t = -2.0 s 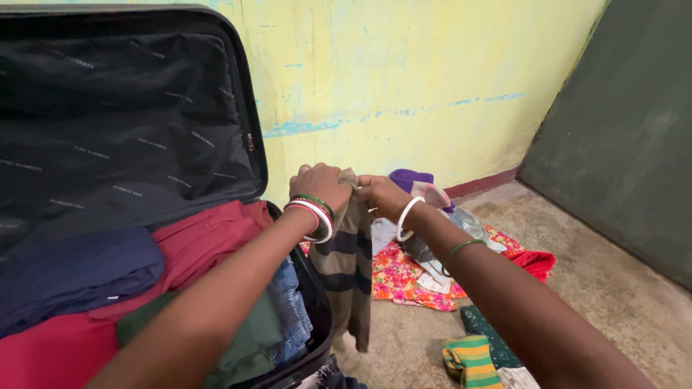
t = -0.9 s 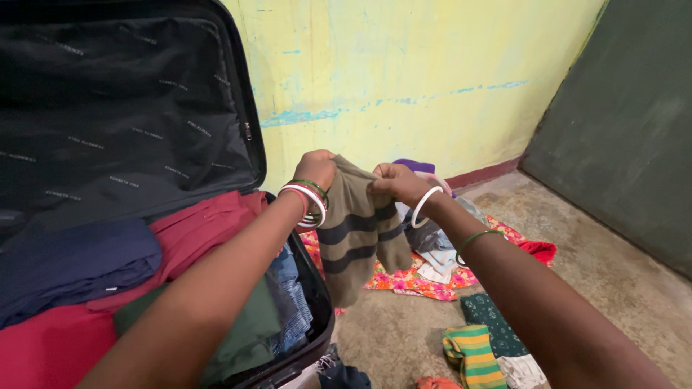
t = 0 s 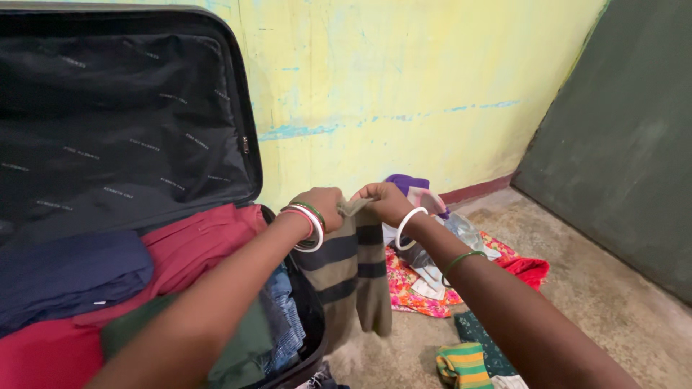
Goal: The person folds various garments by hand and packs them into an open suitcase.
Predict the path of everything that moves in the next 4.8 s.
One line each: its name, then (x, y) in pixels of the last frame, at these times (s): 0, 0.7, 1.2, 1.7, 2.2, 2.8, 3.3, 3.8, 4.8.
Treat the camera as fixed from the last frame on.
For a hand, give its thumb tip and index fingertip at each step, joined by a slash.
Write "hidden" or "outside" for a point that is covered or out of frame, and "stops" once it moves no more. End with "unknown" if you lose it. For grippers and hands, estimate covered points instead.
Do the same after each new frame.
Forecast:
olive garment with dark stripes: (346, 268) (330, 253) (326, 265) (301, 238) (265, 213) (225, 210) (236, 206) (237, 200) (255, 170)
left hand: (339, 219)/(336, 209) (317, 191)/(317, 193) (343, 189)/(348, 186) (282, 195)/(284, 173) (222, 183)/(224, 181) (180, 157)/(189, 162) (194, 192)/(186, 192) (185, 155)/(195, 160) (219, 111)/(237, 115)
right hand: (361, 208)/(354, 205) (356, 222)/(353, 216) (340, 228)/(327, 222) (320, 203)/(327, 201) (294, 160)/(301, 157) (251, 183)/(251, 168) (282, 137)/(275, 123) (287, 155)/(279, 143) (270, 267)/(248, 235)

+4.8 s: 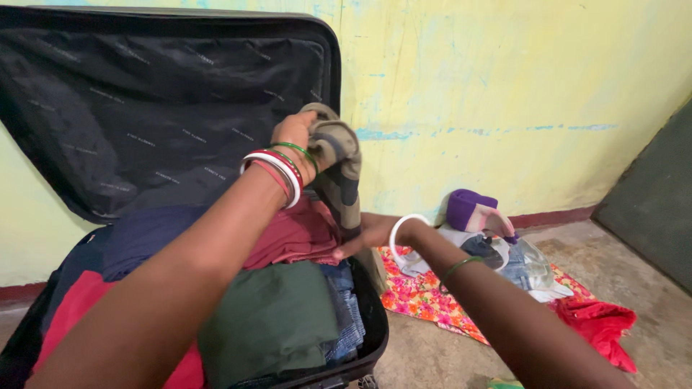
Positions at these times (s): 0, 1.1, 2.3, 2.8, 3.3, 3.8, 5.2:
olive garment with dark stripes: (337, 168) (299, 201) (265, 187) (258, 186) (251, 175) (263, 168) (283, 218)
left hand: (313, 110)/(328, 115) (298, 213)/(257, 149) (221, 151)/(230, 162) (227, 137)/(252, 153) (238, 141)/(261, 150) (242, 146)/(269, 146) (271, 237)/(269, 215)
right hand: (341, 260)/(321, 227) (290, 128)/(282, 132) (242, 188)/(245, 186) (255, 192)/(283, 133) (230, 247)/(246, 170) (282, 220)/(289, 164) (321, 231)/(291, 208)

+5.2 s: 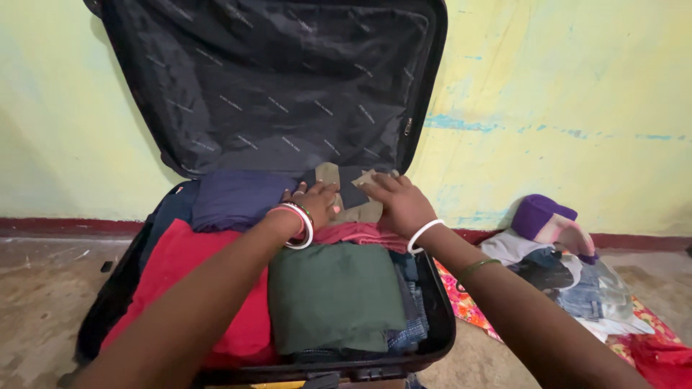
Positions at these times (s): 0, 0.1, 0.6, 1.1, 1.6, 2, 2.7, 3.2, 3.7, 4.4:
olive garment with dark stripes: (350, 192) (352, 193) (346, 195) (340, 196) (339, 204) (345, 205) (357, 210) (356, 205) (330, 209) (330, 209)
left hand: (336, 210)/(336, 188) (337, 210)/(337, 185) (336, 203)/(337, 181) (334, 182)/(332, 179) (335, 187)/(331, 184) (344, 178)/(335, 180) (375, 185)/(359, 172) (381, 183)/(363, 170) (462, 196)/(456, 191) (518, 248)/(508, 247)
right hand: (387, 211)/(361, 183) (390, 215)/(366, 188) (364, 175)/(368, 163) (352, 195)/(357, 174) (355, 195)/(362, 181) (365, 192)/(370, 187) (375, 188)/(374, 179) (381, 187)/(378, 177) (457, 198)/(452, 200) (509, 255)/(507, 251)

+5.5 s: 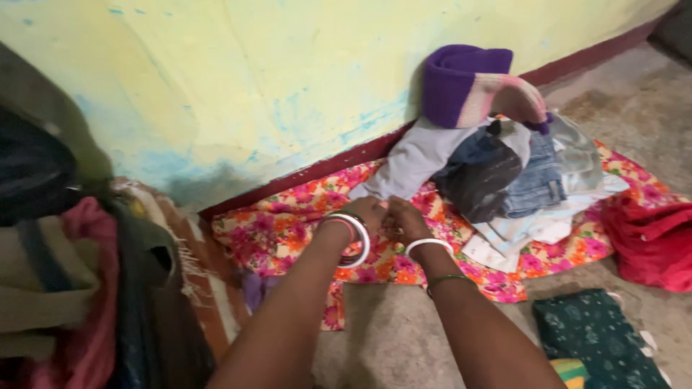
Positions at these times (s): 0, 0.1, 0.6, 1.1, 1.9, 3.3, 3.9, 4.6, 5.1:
pale lavender garment: (413, 160) (413, 160) (417, 156) (417, 158) (254, 258) (228, 309) (255, 320) (268, 362) (314, 241)
left hand: (385, 203)/(381, 210) (387, 208)/(381, 218) (397, 213)/(384, 185) (401, 248)/(370, 101) unknown
right hand: (389, 200)/(382, 200) (390, 196)/(384, 198) (415, 175)/(413, 168) (472, 101)/(457, 79) unknown

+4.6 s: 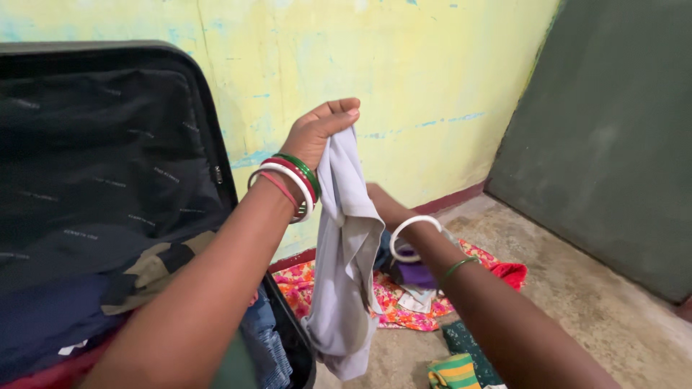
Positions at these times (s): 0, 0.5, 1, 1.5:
pale lavender garment: (346, 254) (349, 234) (369, 248) (361, 265)
left hand: (357, 114)/(360, 108) (310, 117)/(311, 119) (359, 248)/(348, 203) (360, 192)/(355, 207)
right hand: (344, 199)/(335, 193) (401, 203)/(393, 199) (390, 179)/(382, 174) (374, 184)/(380, 178)

